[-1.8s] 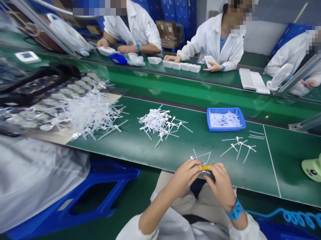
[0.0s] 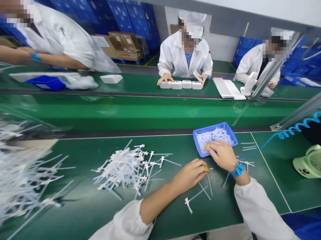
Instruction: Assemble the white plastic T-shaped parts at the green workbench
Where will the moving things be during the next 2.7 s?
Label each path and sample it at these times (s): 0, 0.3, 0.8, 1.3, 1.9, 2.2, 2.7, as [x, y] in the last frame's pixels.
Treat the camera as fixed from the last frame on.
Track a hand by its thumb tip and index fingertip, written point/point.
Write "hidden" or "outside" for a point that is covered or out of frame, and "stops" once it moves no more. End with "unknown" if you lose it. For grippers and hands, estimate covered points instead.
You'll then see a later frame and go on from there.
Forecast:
short clear plastic tube: hidden hidden hidden [209, 146] [220, 155] [214, 164] [211, 171]
right hand: [208, 148]/[205, 150] [210, 148]/[205, 149] [210, 145]/[206, 147] [210, 146]/[208, 149] [219, 156]/[221, 160] [215, 166]/[218, 168] [213, 173]/[213, 174]

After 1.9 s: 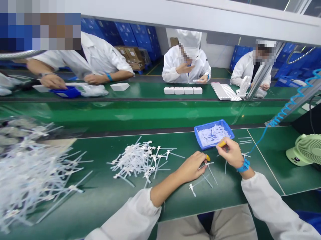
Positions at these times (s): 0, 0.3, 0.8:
short clear plastic tube: [218, 145] [213, 155] [211, 161]
right hand: [217, 147]/[219, 150] [214, 156]/[217, 158] [212, 162]/[213, 164]

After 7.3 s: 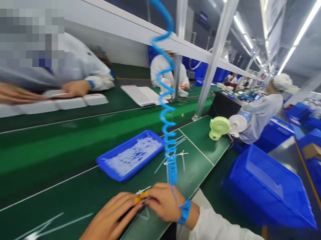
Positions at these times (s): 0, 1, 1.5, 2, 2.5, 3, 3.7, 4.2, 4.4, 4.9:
white T-shaped part with clear tubes: [142, 199] [153, 201] [153, 202] [153, 202] [152, 201] [153, 202] [151, 201] [152, 201] [152, 201] [143, 198]
right hand: [143, 203]/[137, 205] [155, 194]/[156, 195] [155, 196]/[158, 198] [153, 196]/[158, 194] [153, 196]/[156, 195] [152, 197]/[156, 197] [150, 199]/[156, 202] [152, 197]/[158, 199] [151, 197]/[157, 200] [160, 187]/[159, 184]

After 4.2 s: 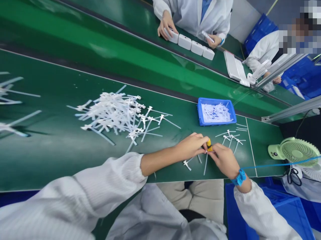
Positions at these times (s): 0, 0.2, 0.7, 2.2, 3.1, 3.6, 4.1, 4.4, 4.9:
white T-shaped part with clear tubes: [207, 154] [208, 154] [208, 148] [208, 151] [229, 151] [238, 150] stops
white T-shaped part with clear tubes: [199, 159] [199, 159] [199, 159] [199, 159] [199, 159] [199, 159] [208, 145] [210, 153] [209, 152]
left hand: [206, 152]/[206, 148] [206, 152]/[206, 149] [207, 145]/[210, 142] [206, 149]/[206, 149] [203, 140]/[200, 139] [193, 146]/[197, 145] [204, 142]/[207, 143] [207, 152]/[207, 151] [206, 150]/[206, 149]
right hand: [208, 152]/[210, 156] [208, 151]/[209, 156] [220, 152]/[219, 149] [211, 150]/[208, 151] [232, 150]/[230, 147] [244, 149]/[242, 149] [222, 120]/[217, 119] [218, 118]/[216, 121] [224, 145]/[224, 141]

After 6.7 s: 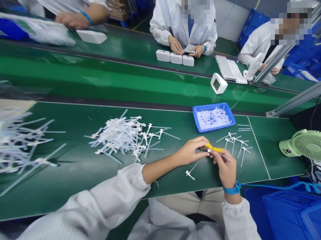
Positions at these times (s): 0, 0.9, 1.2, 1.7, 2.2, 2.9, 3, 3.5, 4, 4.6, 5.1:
white T-shaped part with clear tubes: [210, 152] [210, 153] [210, 151] [211, 153] [209, 153] [206, 147] [205, 147] [205, 154] [209, 161] stops
short clear plastic tube: hidden [210, 146] [210, 145] [211, 147] [210, 147] [210, 144] [209, 143] [210, 155] [213, 163] hidden hidden
left hand: [211, 153]/[209, 151] [210, 151]/[207, 153] [210, 150]/[207, 152] [209, 157]/[209, 155] [209, 156]/[207, 153] [204, 146]/[205, 146] [202, 144]/[204, 145] [205, 152]/[207, 150] [209, 160]/[209, 160] stops
right hand: [214, 152]/[211, 153] [211, 154]/[209, 158] [211, 153]/[208, 156] [212, 155]/[210, 155] [212, 155]/[209, 156] [217, 154]/[214, 149] [213, 152]/[212, 150] [215, 152]/[211, 149] [218, 156]/[218, 155] [211, 161]/[213, 164] [211, 161]/[212, 164]

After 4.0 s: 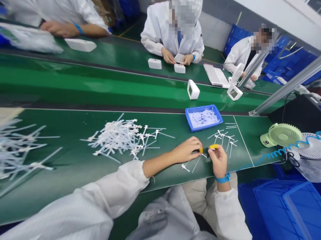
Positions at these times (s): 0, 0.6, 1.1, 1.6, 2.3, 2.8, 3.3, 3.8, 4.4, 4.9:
short clear plastic tube: [205, 156] hidden hidden hidden hidden hidden hidden hidden [204, 147] hidden
left hand: [201, 154]/[202, 155] [201, 155]/[200, 154] [200, 156]/[200, 154] [201, 156]/[198, 153] [202, 156]/[198, 152] [202, 156]/[197, 153] [202, 156]/[198, 152] [202, 156]/[197, 153] [201, 151]/[201, 146] [203, 152]/[199, 154]
right hand: [209, 150]/[209, 149] [203, 155]/[205, 158] [203, 155]/[204, 158] [203, 155]/[203, 154] [202, 155]/[202, 157] [203, 155]/[203, 159] [202, 156]/[203, 158] [202, 155]/[202, 160] [213, 151]/[211, 150] [204, 152]/[202, 152]

